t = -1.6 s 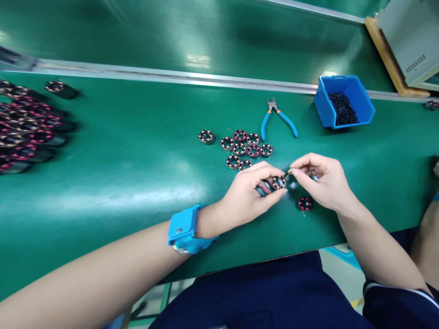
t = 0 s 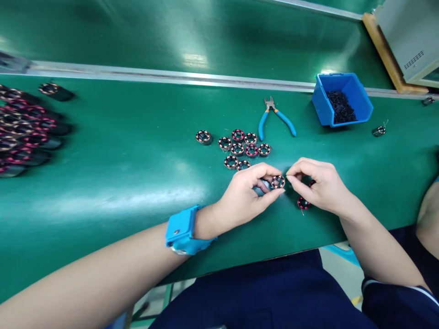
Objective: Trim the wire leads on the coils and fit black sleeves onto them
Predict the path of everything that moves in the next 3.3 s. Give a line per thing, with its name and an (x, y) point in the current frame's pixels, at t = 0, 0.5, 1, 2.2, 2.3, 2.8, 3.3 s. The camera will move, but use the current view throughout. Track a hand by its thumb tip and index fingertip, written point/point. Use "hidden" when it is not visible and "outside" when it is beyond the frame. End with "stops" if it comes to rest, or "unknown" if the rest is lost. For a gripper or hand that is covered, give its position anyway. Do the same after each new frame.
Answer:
copper-wound ring coil: (278, 183) (277, 185) (270, 163) stops
red-wound ring coil: (303, 203) (303, 203) (303, 203) (283, 194) stops
left hand: (282, 190)/(283, 180) (281, 189)/(280, 182) (295, 214)/(313, 185) (288, 199)/(286, 194) stops
right hand: (290, 179)/(288, 186) (289, 187)/(275, 185) (324, 106)/(330, 108) (299, 192)/(301, 192) stops

